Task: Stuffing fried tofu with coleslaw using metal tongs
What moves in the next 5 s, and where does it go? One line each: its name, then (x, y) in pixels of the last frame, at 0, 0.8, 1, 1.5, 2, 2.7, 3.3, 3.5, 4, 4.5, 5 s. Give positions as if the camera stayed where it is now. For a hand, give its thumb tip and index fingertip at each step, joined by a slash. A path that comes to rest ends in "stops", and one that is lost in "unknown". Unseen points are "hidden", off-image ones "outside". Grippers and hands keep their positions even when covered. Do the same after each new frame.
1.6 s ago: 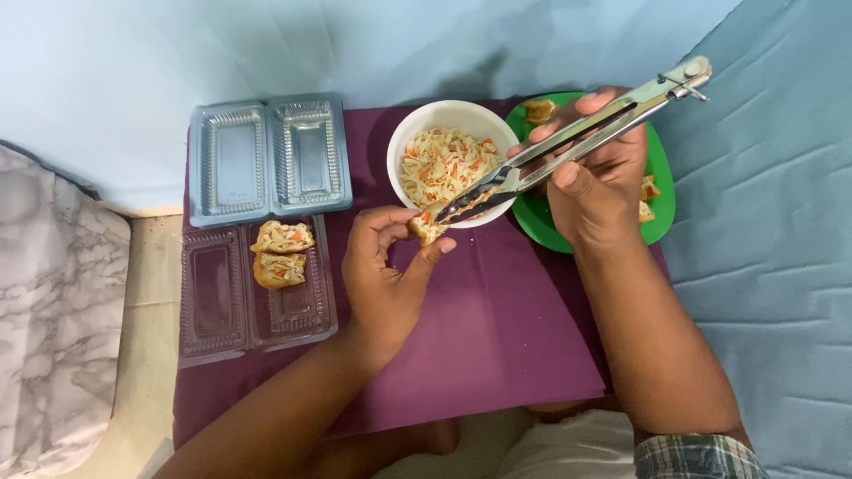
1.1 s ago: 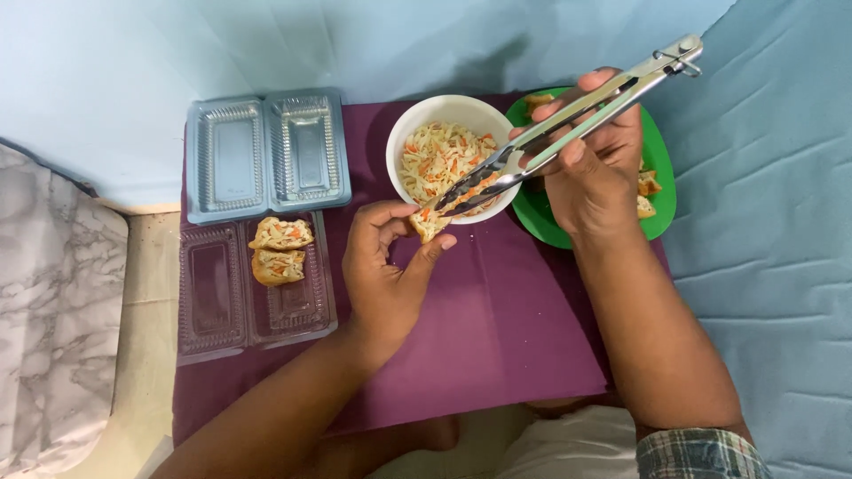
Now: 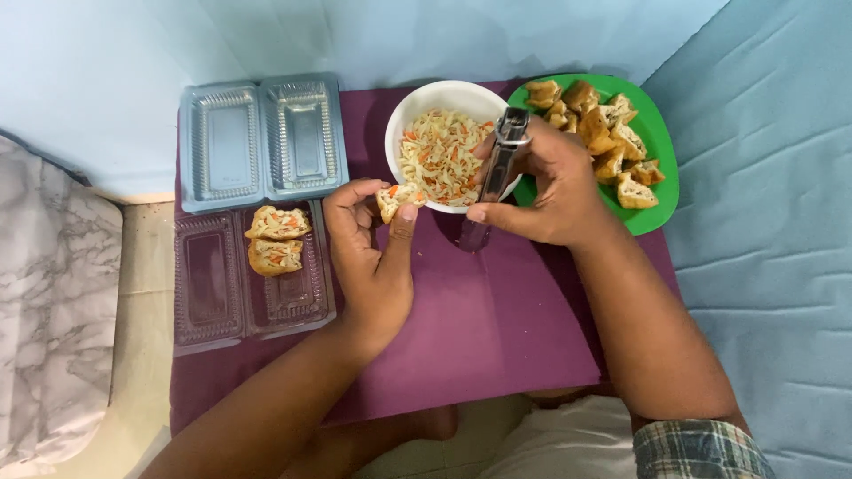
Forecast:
metal tongs: (497, 173) (595, 116) (602, 104) (582, 117) (580, 122) (588, 114) (584, 118) (579, 121) (577, 123) (586, 117) (589, 116)
fried tofu piece with coleslaw filling: (399, 202) (414, 201) (427, 206) (437, 214) (440, 220) stops
left hand: (405, 203)/(377, 185) (424, 213)/(390, 191) (441, 221)/(404, 194) (450, 228)/(419, 196) (449, 229)/(433, 206) (448, 229)/(431, 218) (449, 228)/(428, 214) (448, 227)/(426, 214) (445, 230)/(425, 209) (446, 230)/(434, 214) (445, 228)/(434, 215)
right hand: (470, 214)/(484, 147) (581, 136)/(606, 73) (611, 115)/(626, 54) (576, 136)/(594, 75) (568, 144)/(587, 81) (594, 132)/(603, 66) (587, 139)/(596, 72) (577, 140)/(590, 77) (570, 142)/(588, 81) (581, 140)/(596, 77) (585, 136)/(600, 73)

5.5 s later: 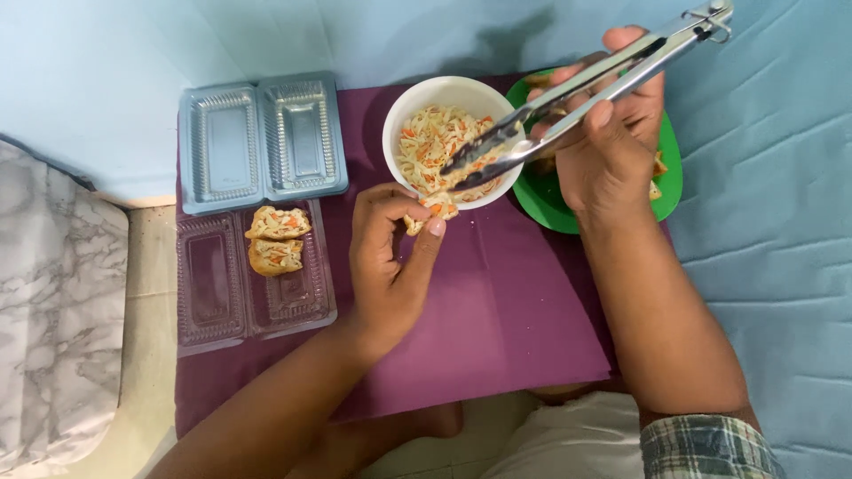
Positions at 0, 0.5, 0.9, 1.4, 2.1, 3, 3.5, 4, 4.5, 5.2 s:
metal tongs: (586, 98) (579, 77) (523, 101) (509, 100) (557, 80) (556, 105) (555, 106) (565, 102) (582, 98) (578, 112)
fried tofu piece with coleslaw filling: (430, 213) (417, 213) (414, 212) (403, 207) (404, 209) (406, 212) (406, 211) (412, 205) stops
left hand: (435, 221)/(427, 217) (420, 215)/(412, 212) (417, 217)/(408, 209) (414, 208)/(398, 202) (413, 209)/(399, 204) (414, 204)/(401, 202) (417, 205)/(402, 201) (424, 219)/(401, 195) (423, 209)/(399, 188) (425, 208)/(412, 185)
right hand: (601, 107)/(611, 41) (566, 95)/(615, 11) (495, 132)/(539, 39) (462, 161)/(510, 47) (503, 121)/(562, 30) (516, 152)/(546, 75) (507, 151)/(542, 83) (514, 143)/(555, 80) (527, 144)/(576, 81) (520, 164)/(560, 94)

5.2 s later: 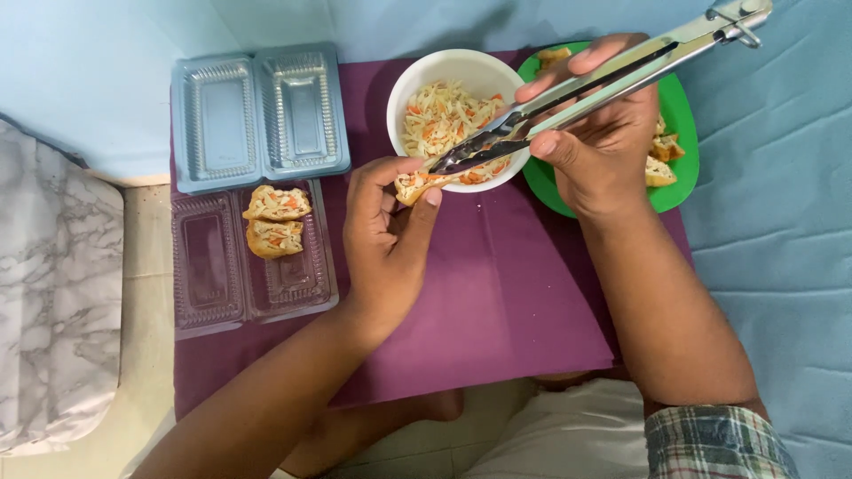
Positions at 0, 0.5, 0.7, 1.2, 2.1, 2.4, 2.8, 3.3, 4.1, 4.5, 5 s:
metal tongs: (599, 88) (587, 96) (586, 96) (600, 88) (597, 91) (590, 100) (581, 112) (592, 98) (582, 106) (578, 108) (585, 99)
left hand: (430, 191)/(417, 165) (435, 191)/(420, 164) (435, 191)/(423, 168) (430, 192)/(420, 175) (435, 191)/(422, 178) (435, 190)/(425, 179) (436, 189)/(425, 181) (438, 193)/(429, 184) (435, 191)/(424, 184) (433, 193)/(426, 184) (434, 194)/(432, 188)
right hand: (534, 144)/(580, 67) (522, 155)/(559, 80) (520, 156)/(558, 80) (544, 142)/(585, 62) (531, 154)/(568, 73) (525, 161)/(564, 89) (517, 159)/(559, 90) (537, 155)/(573, 79) (531, 162)/(561, 87) (523, 164)/(556, 90) (538, 152)/(567, 75)

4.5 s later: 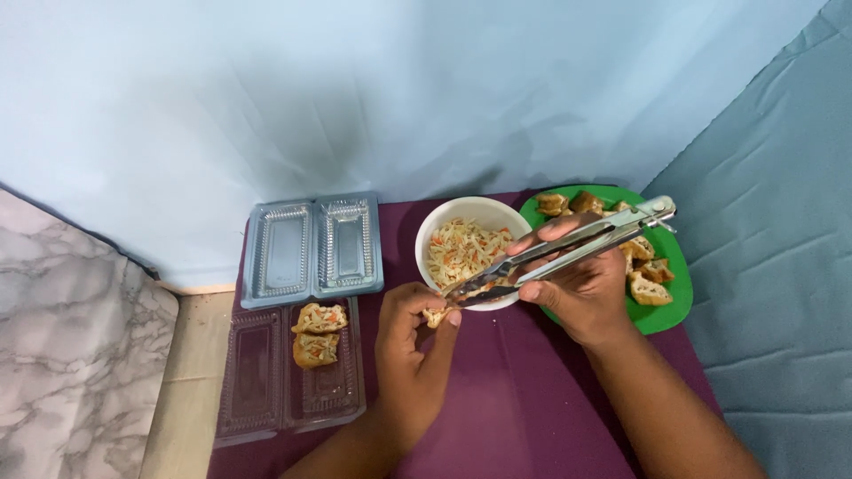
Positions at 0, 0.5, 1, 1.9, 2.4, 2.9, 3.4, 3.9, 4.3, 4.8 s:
metal tongs: (562, 251) (567, 244) (569, 244) (573, 249) (594, 237) (593, 230) (587, 206) (570, 208) (589, 208) (616, 223)
fried tofu piece with coleslaw filling: (437, 315) (434, 314) (435, 317) (442, 314) (442, 311) (443, 311) (436, 303) (438, 303) (454, 309) (462, 310)
left hand: (450, 314)/(445, 306) (451, 315)/(449, 310) (452, 315)/(451, 313) (456, 312)/(448, 305) (452, 310)/(449, 309) (454, 313)/(452, 309) (444, 308)/(437, 300) (445, 309)/(429, 293) (460, 317)/(443, 297) (468, 321)/(445, 296)
right hand: (522, 292)/(544, 237) (534, 283)/(552, 226) (535, 283)/(555, 228) (527, 291)/(551, 240) (552, 281)/(579, 221) (549, 272)/(572, 211) (544, 241)/(580, 164) (533, 249)/(544, 199) (541, 239)/(568, 186) (601, 246)/(616, 193)

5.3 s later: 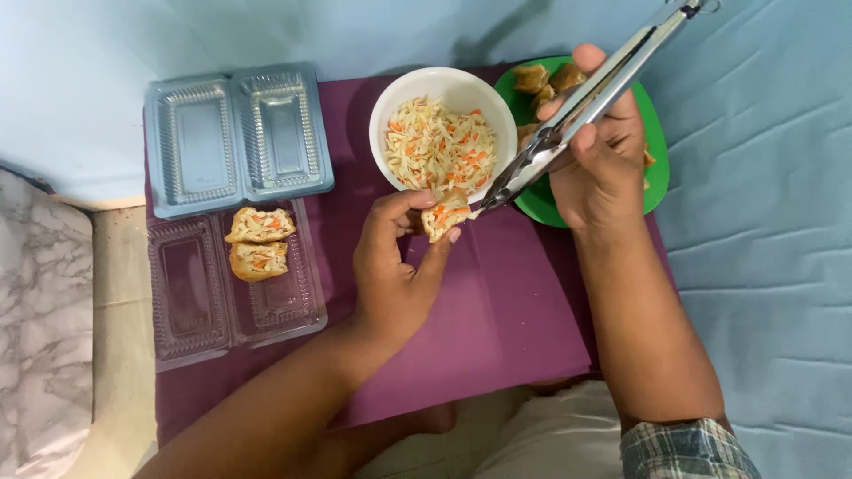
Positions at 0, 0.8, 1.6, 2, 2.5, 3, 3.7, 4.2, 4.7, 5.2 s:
metal tongs: (588, 102) (560, 111) (563, 111) (569, 107) (592, 112) (593, 121) (598, 126) (594, 128) (603, 118) (594, 125)
left hand: (450, 230)/(426, 199) (455, 231)/(437, 206) (456, 229)/(449, 209) (454, 228)/(443, 205) (454, 227)/(442, 202) (451, 225)/(439, 210) (453, 225)/(442, 212) (451, 222)/(442, 219) (450, 223)/(441, 214) (452, 225)/(432, 201)
right hand: (582, 132)/(584, 54) (542, 138)/(553, 67) (549, 138)/(564, 61) (553, 135)/(570, 60) (548, 159)/(577, 77) (547, 171)/(575, 84) (542, 188)/(569, 96) (537, 189)/(564, 101) (581, 157)/(610, 68) (553, 176)/(582, 82)

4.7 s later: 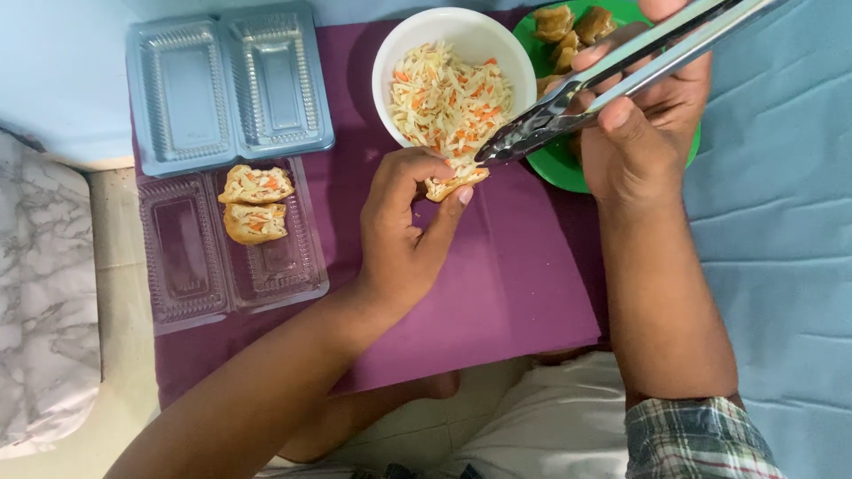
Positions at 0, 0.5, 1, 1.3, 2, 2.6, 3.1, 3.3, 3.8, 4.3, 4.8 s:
metal tongs: (639, 67) (628, 74) (623, 74) (626, 74) (631, 92) (637, 99) (633, 101) (633, 102) (636, 115) (638, 92) (650, 52)
left hand: (460, 187)/(450, 177) (462, 189)/(440, 162) (464, 189)/(438, 158) (465, 190)/(444, 162) (463, 189)/(442, 175) (463, 190)/(445, 174) (463, 190)/(442, 173) (463, 191)/(441, 172) (461, 188)/(438, 169) (461, 185)/(442, 164) (461, 184)/(439, 158)
right hand: (611, 112)/(652, 5) (576, 135)/(618, 22) (574, 131)/(614, 25) (584, 126)/(624, 24) (558, 152)/(611, 50) (552, 165)/(609, 71) (551, 166)/(612, 73) (546, 171)/(606, 80) (541, 178)/(607, 92) (567, 153)/(621, 49) (641, 85)/outside

